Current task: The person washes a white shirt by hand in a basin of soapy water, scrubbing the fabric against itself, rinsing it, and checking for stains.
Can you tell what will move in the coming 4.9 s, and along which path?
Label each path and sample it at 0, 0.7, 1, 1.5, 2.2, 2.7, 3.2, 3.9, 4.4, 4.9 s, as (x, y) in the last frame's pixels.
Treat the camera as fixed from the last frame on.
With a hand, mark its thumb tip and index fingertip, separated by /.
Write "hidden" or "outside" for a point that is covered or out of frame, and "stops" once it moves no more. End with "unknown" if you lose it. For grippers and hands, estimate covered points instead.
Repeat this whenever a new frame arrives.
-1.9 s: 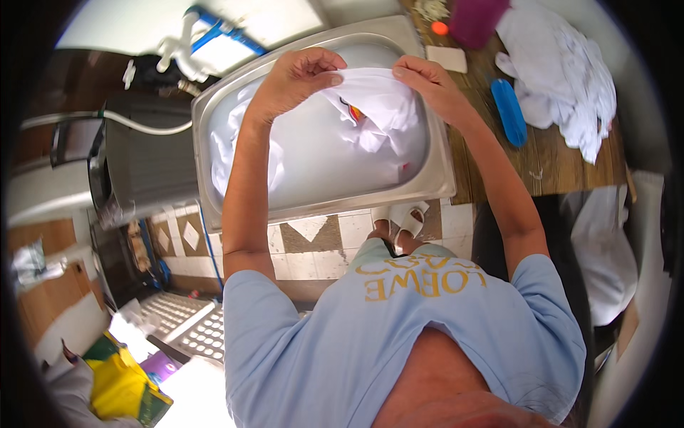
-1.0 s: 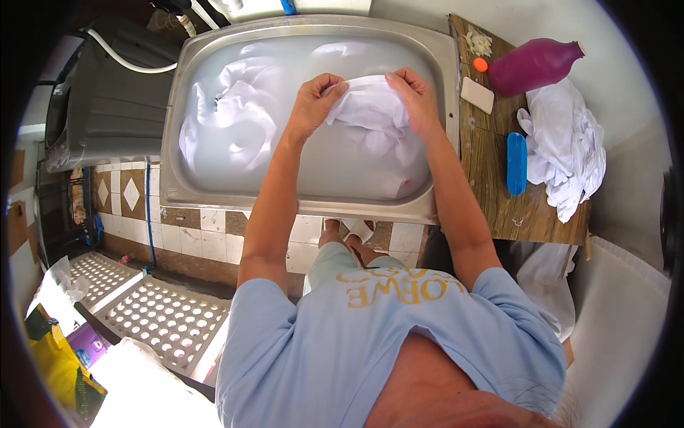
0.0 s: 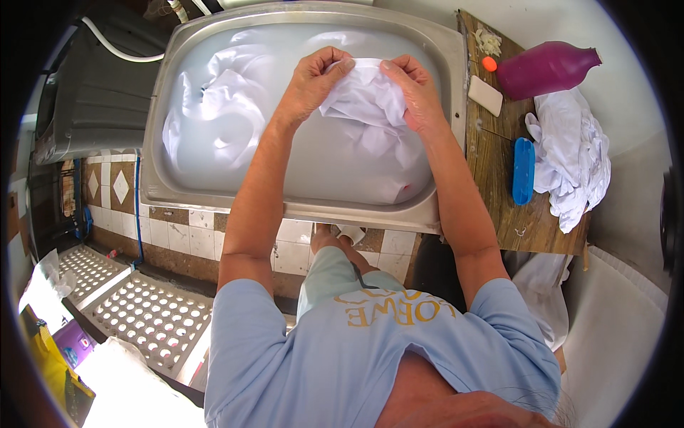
white shirt with colorful logo: (369, 107) (374, 106) (372, 103) (402, 108) (427, 140) (429, 135) (427, 136) (426, 136) (425, 135) (416, 131)
left hand: (353, 63)/(355, 66) (344, 67)/(344, 65) (349, 69)/(346, 66) (398, 68)/(398, 67) (467, 126)/(468, 120) (466, 122)/(464, 113) stops
right hand: (384, 65)/(387, 68) (403, 68)/(399, 68) (394, 67)/(395, 62) (440, 99)/(437, 87) (468, 158)/(472, 157) stops

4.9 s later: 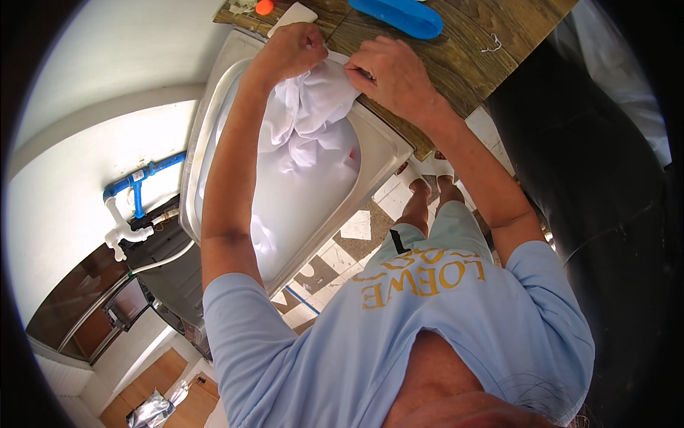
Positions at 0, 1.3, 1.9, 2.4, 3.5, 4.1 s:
white shirt with colorful logo: (312, 112) (314, 110) (311, 113) (263, 134) (282, 143) (283, 143)
left hand: (325, 52)/(314, 51) (326, 56)/(316, 53) (323, 57)/(316, 53) (209, 130)/(217, 134) (269, 92)/(271, 99) (244, 91)/(255, 105)

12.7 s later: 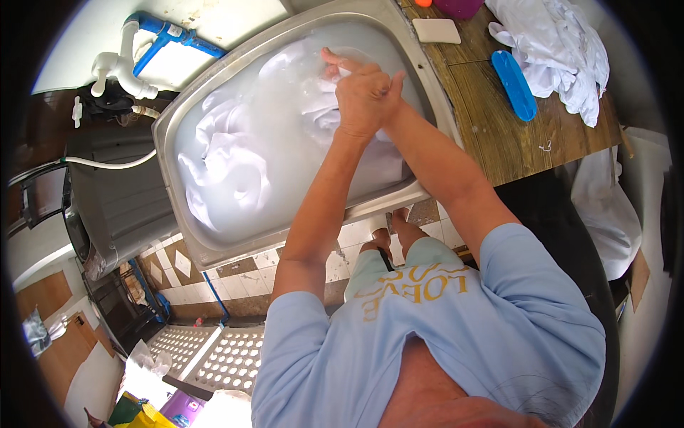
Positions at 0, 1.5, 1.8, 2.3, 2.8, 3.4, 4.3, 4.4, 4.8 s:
white shirt with colorful logo: (326, 110) (326, 112) (338, 114) (330, 106) (330, 104) (347, 110) (352, 119) (333, 122) (334, 120)
left hand: (377, 69)/(370, 80) (270, 74)/(279, 95) (301, 81)/(293, 90) (283, 73)/(289, 72) (277, 64)/(283, 65) (306, 85)/(301, 82) (344, 54)/(341, 54) (322, 54)/(320, 56) (319, 53)/(316, 61)
right hand: (334, 61)/(325, 64) (322, 42)/(330, 62) (323, 73)/(330, 69) (322, 73)/(329, 68) (319, 66)/(328, 66) (332, 71)/(338, 67) (337, 44)/(328, 60) (321, 49)/(312, 63) (320, 49)/(305, 65)

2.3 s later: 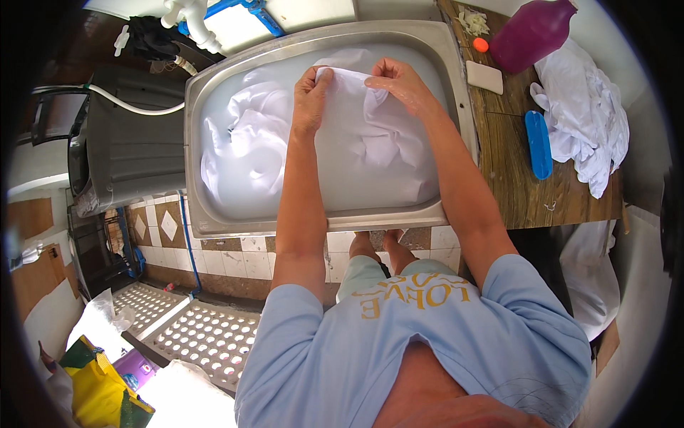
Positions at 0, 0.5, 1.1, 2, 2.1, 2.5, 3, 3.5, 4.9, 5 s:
white shirt with colorful logo: (366, 116) (366, 114) (378, 123) (382, 133) (363, 131) (364, 129) (363, 121) (362, 118) (403, 79) (406, 77)
left hand: (330, 71)/(336, 71) (328, 61)/(333, 63) (346, 89)/(342, 84) (392, 70)/(389, 69) (371, 64)/(369, 66) (369, 62)/(364, 69) (337, 69)/(333, 87) (343, 84)/(346, 85) (470, 87)/(470, 82) (472, 87)/(473, 84)
right hand: (367, 82)/(375, 80) (367, 74)/(374, 77) (374, 82)/(381, 81) (388, 59)/(376, 72) (371, 59)/(359, 70) (369, 59)/(352, 69) (371, 53)/(372, 76) (372, 50)/(369, 71) (436, 71)/(416, 57) (435, 69)/(414, 55)

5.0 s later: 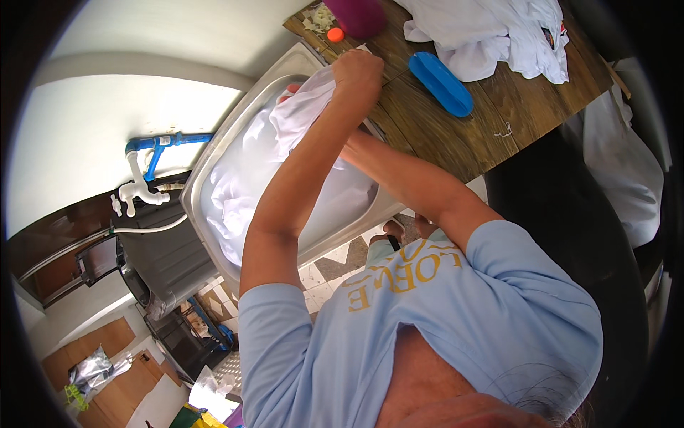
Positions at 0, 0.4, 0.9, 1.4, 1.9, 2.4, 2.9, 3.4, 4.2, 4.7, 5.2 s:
white shirt with colorful logo: (301, 112) (296, 121) (282, 156) (290, 154) (306, 142) (320, 140) (304, 140) (322, 133) (314, 157) (307, 161) (302, 157)
left hand: (361, 74)/(363, 69) (350, 84)/(348, 76) (253, 149)/(257, 142) (259, 138)/(265, 143) (297, 110)/(297, 119) (287, 114)/(287, 120) (312, 102)/(309, 110) (292, 108)/(292, 114) (275, 123)/(282, 132) (287, 119)/(290, 134) (264, 121)/(270, 142)
right hand: (317, 88)/(295, 91) (318, 85)/(298, 89) (264, 125)/(268, 130) (272, 114)/(276, 117) (284, 101)/(278, 118) (291, 98)/(287, 115) (282, 101)/(283, 116) (293, 96)/(289, 108) (290, 103)/(289, 122) stops

